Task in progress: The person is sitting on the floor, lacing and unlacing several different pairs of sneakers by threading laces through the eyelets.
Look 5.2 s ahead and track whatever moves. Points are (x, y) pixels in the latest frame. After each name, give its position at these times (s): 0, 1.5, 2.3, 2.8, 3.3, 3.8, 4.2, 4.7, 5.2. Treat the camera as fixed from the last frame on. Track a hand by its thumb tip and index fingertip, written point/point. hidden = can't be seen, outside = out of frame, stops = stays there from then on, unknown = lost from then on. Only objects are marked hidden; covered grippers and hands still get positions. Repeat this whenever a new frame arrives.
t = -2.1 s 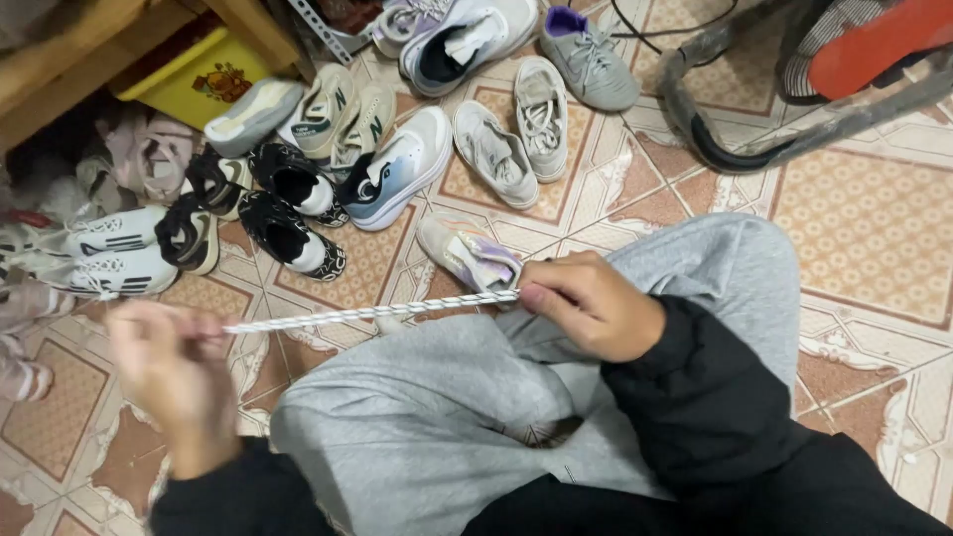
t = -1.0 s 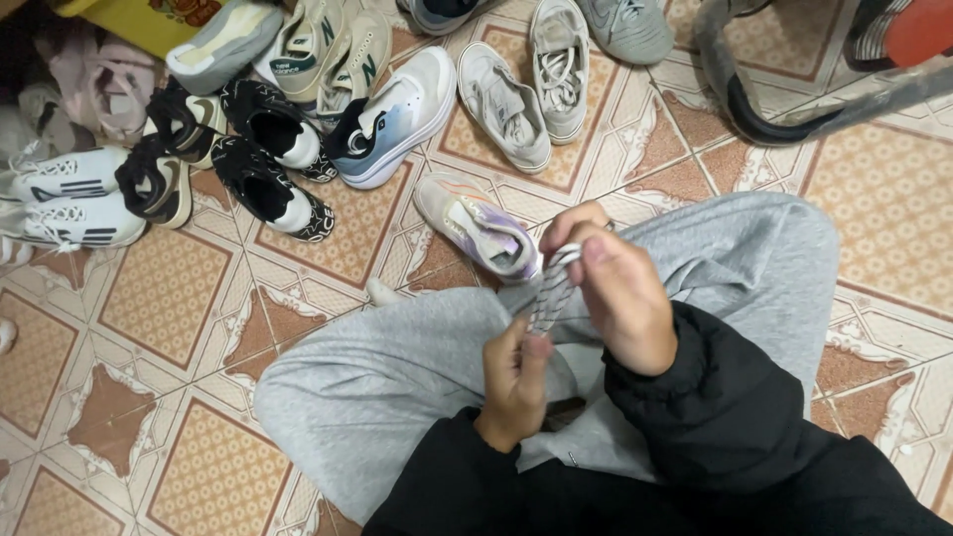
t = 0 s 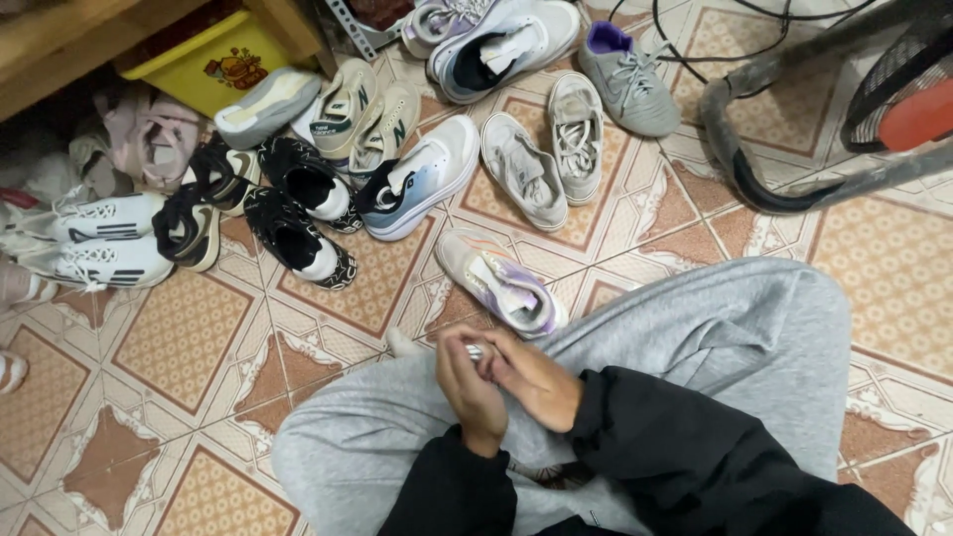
white striped shoelace: (475, 351) (620, 236) (511, 283) (506, 278) (515, 277) hidden hidden hidden hidden
left hand: (452, 343)/(484, 338) (536, 313)/(509, 288) (482, 264)/(480, 269) (485, 265)/(482, 259) (498, 271)/(493, 255) (525, 286)/(516, 274) (531, 309)/(526, 289) (533, 318)/(532, 296) (534, 311)/(531, 278)
right hand: (495, 361)/(464, 340) (625, 252)/(595, 266) (520, 295)/(531, 297) (518, 302)/(517, 271) (505, 319)/(512, 292) (549, 286)/(548, 266) (558, 275)/(537, 253) (547, 277)/(545, 263) (554, 282)/(554, 262)

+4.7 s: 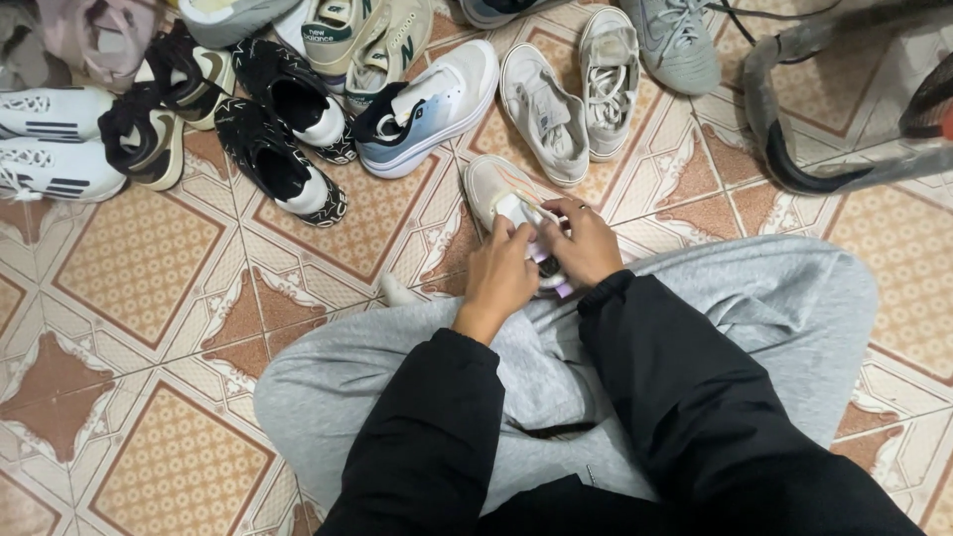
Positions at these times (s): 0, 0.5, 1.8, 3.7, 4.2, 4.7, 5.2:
cream and purple sneaker without laces: (517, 223) (514, 219) (505, 184) (522, 214) stops
cream and purple sneaker with laces: hidden hidden hidden hidden (546, 67) (481, 202) (483, 229)
white striped shoelace: hidden hidden hidden hidden (576, 55) (496, 213) (483, 226)
left hand: (528, 266)/(529, 242) (531, 258)/(530, 223) (515, 225)/(505, 186) (638, 302)/(652, 261) (629, 363)/(629, 337) (496, 284)/(476, 257) (472, 281)/(470, 286)
right hand: (546, 224)/(544, 209) (552, 230)/(554, 210) (531, 224)/(516, 211) outside (608, 199)/(618, 214) (536, 335)/(544, 337) (529, 332)/(525, 333)

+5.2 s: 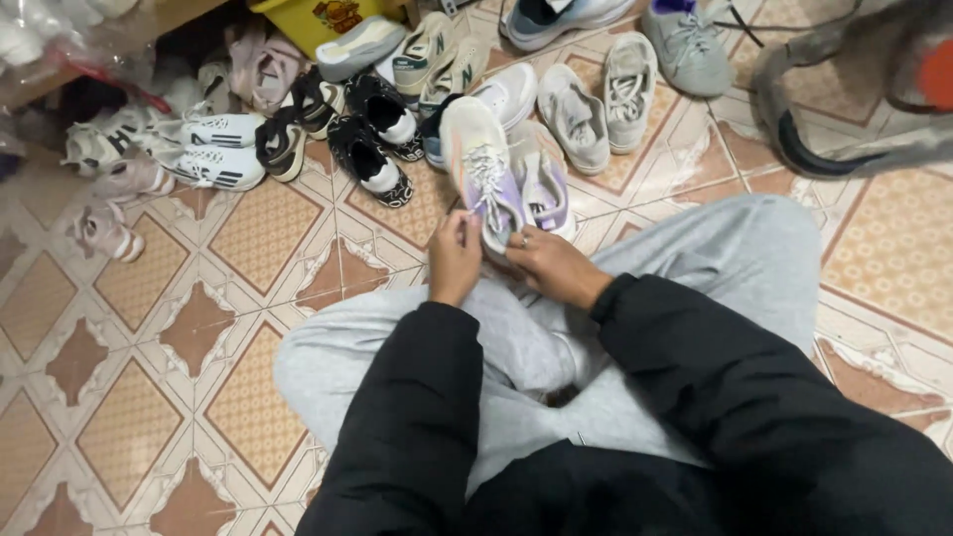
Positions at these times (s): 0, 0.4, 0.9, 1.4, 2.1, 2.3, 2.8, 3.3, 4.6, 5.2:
cream and purple sneaker with laces: (484, 176) (477, 234) (467, 230) (464, 231) (465, 232) (471, 236) (470, 236) (476, 236) stops
white striped shoelace: (485, 174) (477, 231) (470, 227) (451, 218) (464, 230) (469, 230) (475, 238) (471, 223) (477, 230) (477, 222)
left hand: (474, 220)/(474, 227) (464, 249)/(474, 225) (458, 243)/(452, 249) (397, 175)/(402, 191) (448, 256)/(446, 260) (469, 262)/(476, 253) (476, 261)/(470, 263) (387, 222)/(377, 222) (483, 253)/(473, 230) (466, 247)/(469, 231)
right hand: (522, 270)/(516, 268) (517, 300)/(514, 294) (516, 296)/(514, 292) (520, 302)/(519, 296) (489, 254)/(490, 234) (487, 252)/(486, 241) (489, 258)/(498, 258) (539, 192)/(547, 201) (492, 254)/(495, 239) (505, 234)/(504, 219)

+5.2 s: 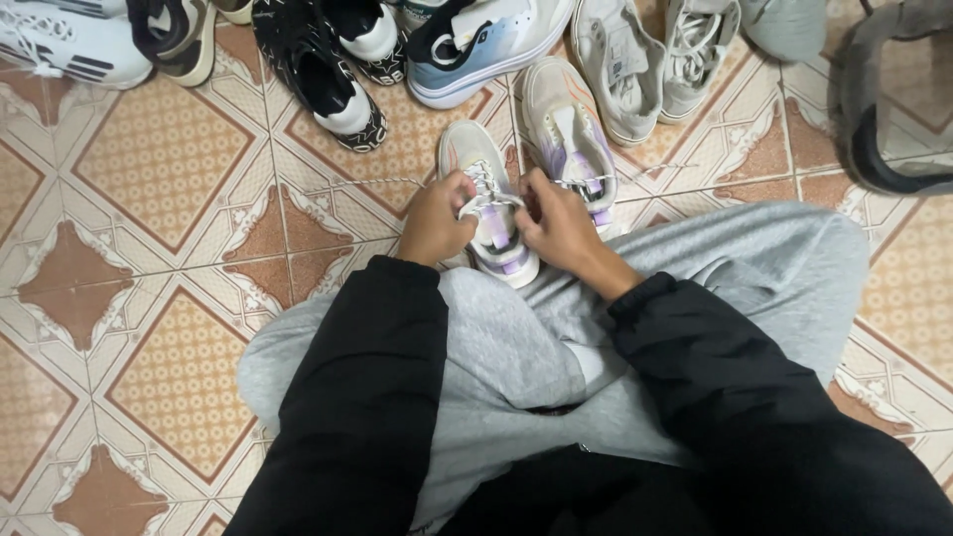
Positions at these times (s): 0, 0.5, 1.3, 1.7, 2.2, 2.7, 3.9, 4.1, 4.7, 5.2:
cream and purple sneaker with laces: (485, 201) (484, 201) (478, 199) (477, 197) (481, 189) (479, 192) (489, 181) (492, 181) (489, 164) (489, 164)
white striped shoelace: (484, 189) (486, 190) (483, 186) (480, 184) (479, 174) (470, 180) (481, 170) (481, 170) (480, 179) (490, 160)
left hand: (469, 221)/(473, 199) (469, 222)/(486, 201) (479, 208)/(480, 209) (497, 205)/(486, 208) (462, 178)/(459, 185) (405, 156)/(414, 157) (370, 177)/(377, 183) (377, 191)/(378, 196) (385, 203)/(408, 222) (497, 210)/(484, 208)
right hand: (522, 211)/(524, 195) (520, 214)/(528, 198) (512, 216)/(515, 203) (507, 216)/(515, 209) (514, 212)/(519, 203) (513, 213)/(516, 204) (526, 191)/(525, 178) (526, 188)/(526, 173) (515, 183)/(524, 177) (525, 180)/(527, 164)

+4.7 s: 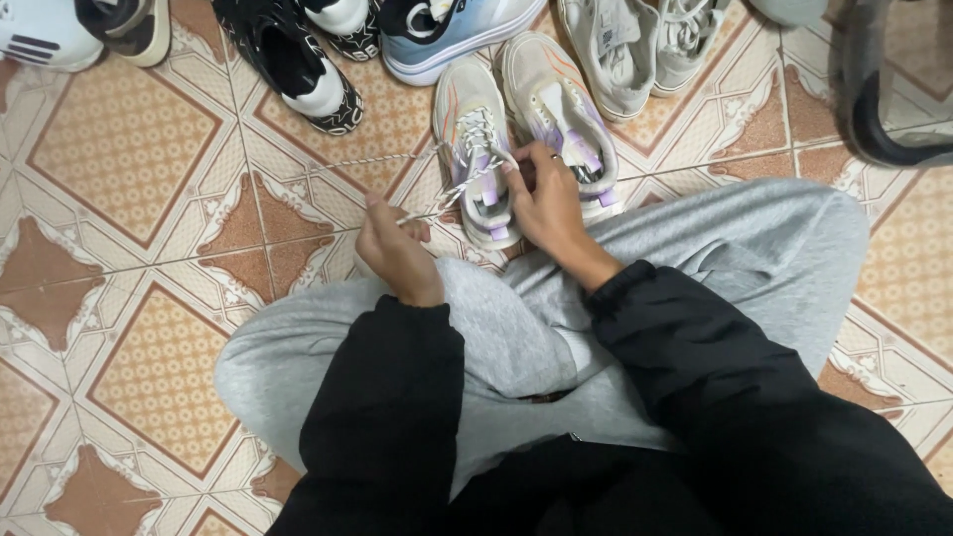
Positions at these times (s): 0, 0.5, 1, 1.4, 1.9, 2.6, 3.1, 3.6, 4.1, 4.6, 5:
cream and purple sneaker with laces: (476, 150) (477, 151) (480, 148) (481, 149) (484, 146) (487, 156) (498, 179) stops
white striped shoelace: (468, 167) (477, 147) (481, 135) (478, 138) (483, 137) (482, 155) (495, 174) (497, 178) (502, 172) (513, 165) (522, 165)
left hand: (370, 195)/(395, 214) (486, 199)/(472, 197) (509, 174)/(505, 169) (487, 202)/(487, 200) (433, 164)/(404, 138) (481, 191)/(476, 172) (489, 206)/(483, 191) (488, 209)/(486, 196) (484, 204)/(484, 192) (482, 204)/(483, 195) (490, 204)/(491, 195)
right hand: (504, 169)/(514, 163) (514, 167)/(516, 150) (520, 167)/(516, 152) (528, 160)/(525, 147) (512, 178)/(502, 166) (496, 207)/(508, 194) (501, 191)/(514, 194) (507, 192)/(524, 176) (520, 163)/(541, 164) (563, 133)/(589, 147) (616, 94)/(625, 135)

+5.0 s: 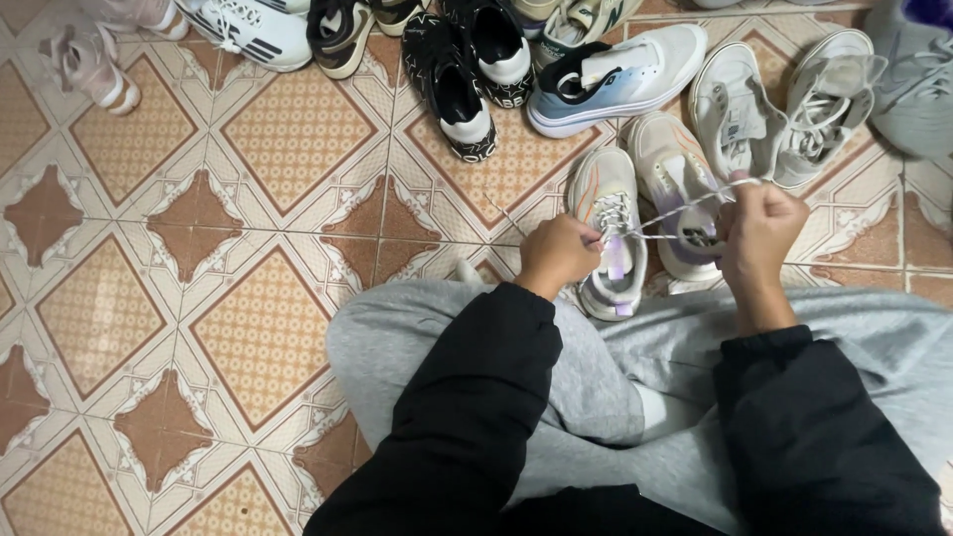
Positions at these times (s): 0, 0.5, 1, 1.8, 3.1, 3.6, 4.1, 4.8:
cream and purple sneaker with laces: (608, 231) (598, 230) (599, 230) (591, 228) (510, 174) (515, 175) (556, 217) (581, 230)
white striped shoelace: (633, 223) (613, 228) (610, 230) (624, 247) (591, 266) (585, 272) (580, 299) (593, 234)
left hand: (593, 251)/(594, 244) (605, 253)/(595, 248) (594, 246)/(588, 255) (590, 246)/(595, 220) (516, 185)/(513, 179) (526, 187)/(523, 183) (565, 218)/(564, 214) (589, 243)/(585, 238)
right hand: (743, 179)/(744, 216) (665, 238)/(669, 237) (651, 275)/(662, 266) (847, 263)/(825, 280) (577, 331)/(598, 330) (602, 353)/(613, 346) (612, 385)/(616, 376) (602, 248)/(600, 227)

